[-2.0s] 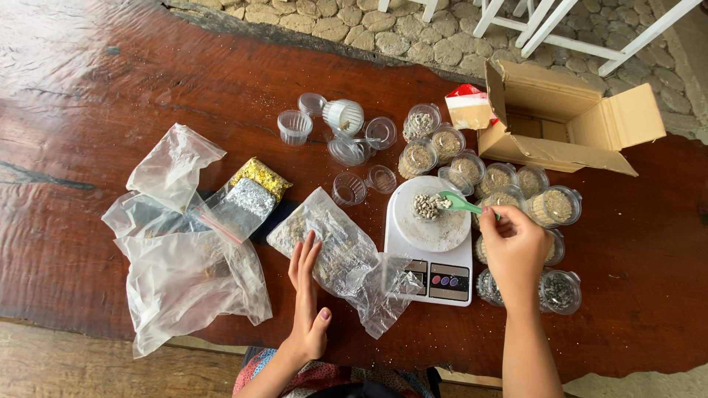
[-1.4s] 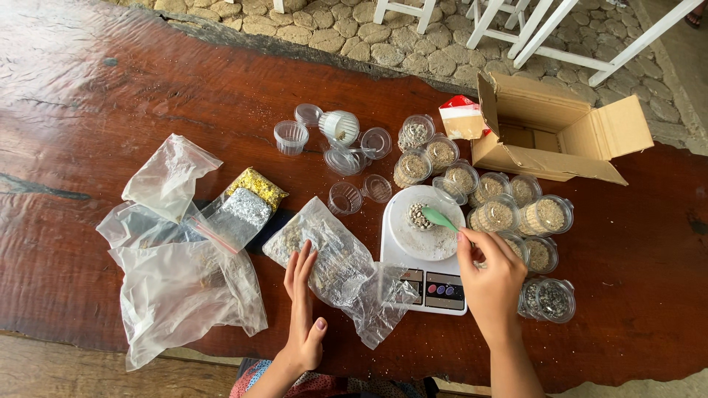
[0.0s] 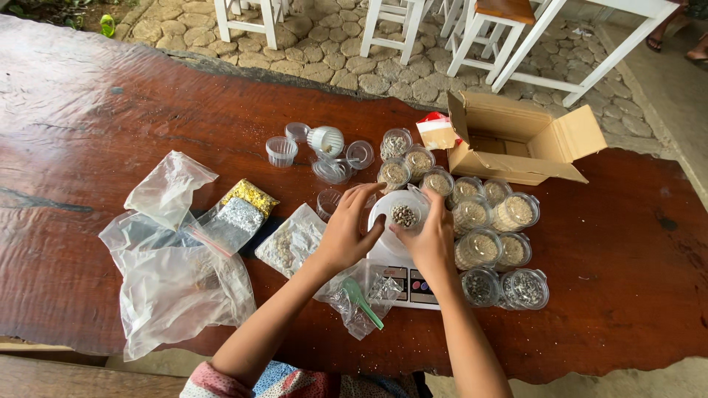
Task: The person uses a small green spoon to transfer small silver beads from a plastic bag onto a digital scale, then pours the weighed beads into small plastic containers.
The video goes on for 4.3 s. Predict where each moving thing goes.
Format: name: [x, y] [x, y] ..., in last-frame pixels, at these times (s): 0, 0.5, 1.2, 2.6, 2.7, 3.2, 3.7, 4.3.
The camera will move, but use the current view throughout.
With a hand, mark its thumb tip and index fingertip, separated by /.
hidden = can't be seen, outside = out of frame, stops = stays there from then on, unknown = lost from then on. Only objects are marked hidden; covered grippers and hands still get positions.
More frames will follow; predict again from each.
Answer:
clear lidded cup of beads: [405, 217] [393, 217] [382, 224] [386, 220] [388, 217] [371, 195] [397, 118] [404, 115]
left hand: [382, 220]/[383, 186] [385, 246]/[390, 195] [382, 240]/[381, 209] [388, 241]/[385, 209] [385, 242]/[386, 220] [382, 214]/[366, 196] [408, 141]/[377, 96] [415, 132]/[399, 104]
right hand: [390, 226]/[423, 188] [387, 231]/[406, 212] [394, 235]/[391, 217] [389, 234]/[384, 224] [390, 233]/[383, 225] [410, 226]/[420, 210] [407, 231]/[399, 220] [409, 230]/[403, 218]

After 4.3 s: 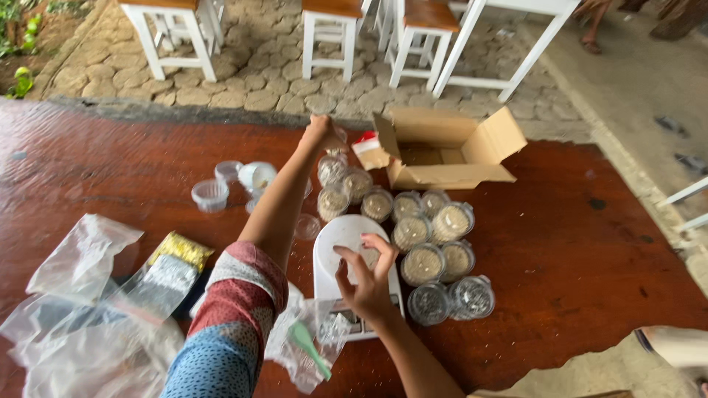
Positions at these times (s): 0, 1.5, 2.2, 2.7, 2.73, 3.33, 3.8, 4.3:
clear lidded cup of beads: [334, 140] [335, 169] stops
left hand: [350, 155]/[330, 130] [334, 170]/[328, 157] [337, 156]/[333, 154] [273, 173]/[275, 165] [265, 174]/[269, 166] [255, 170]/[253, 162] [243, 170]/[244, 157] [240, 176]/[244, 168]

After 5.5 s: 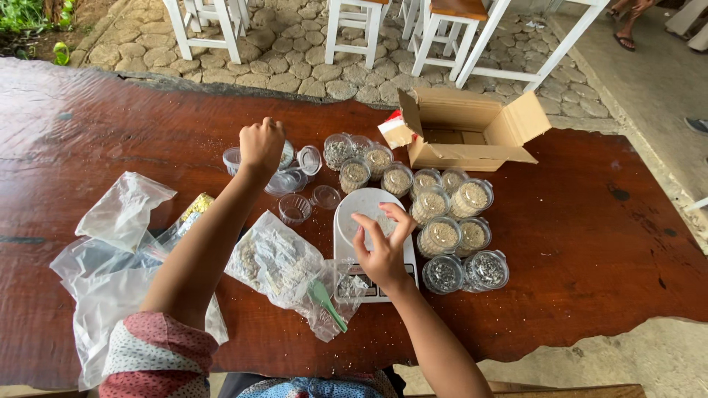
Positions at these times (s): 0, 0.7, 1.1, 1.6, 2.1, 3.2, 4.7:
empty clear plastic cup: hidden hidden hidden [282, 156] [302, 153] [349, 215] [304, 198]
left hand: [270, 139]/[274, 139] [269, 134]/[268, 137] [272, 137]/[272, 140] [274, 144]/[279, 147] [306, 164]/[313, 148] [356, 235]/[343, 197] [312, 220]/[302, 187]
right hand: [363, 228]/[353, 220] [368, 226]/[359, 218] [362, 227]/[354, 218] [361, 227]/[351, 217] [360, 226]/[355, 213] [372, 220]/[377, 192] [324, 298]/[323, 290]

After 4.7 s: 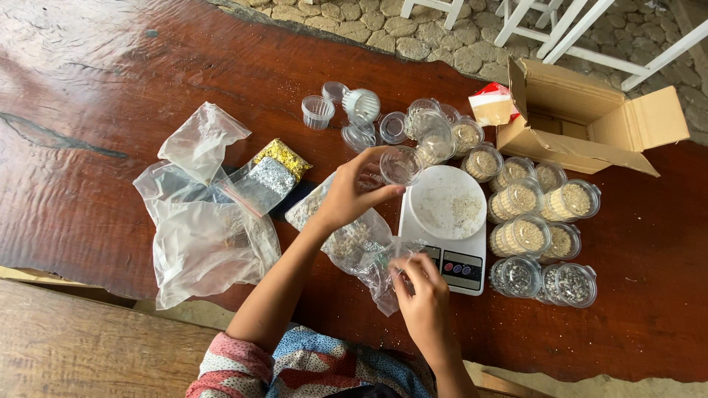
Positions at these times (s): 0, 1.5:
empty clear plastic cup: [399, 166] [339, 146]
left hand: [404, 191]/[398, 153] [346, 168]/[324, 131]
right hand: [392, 273]/[393, 264] [392, 294]/[390, 283]

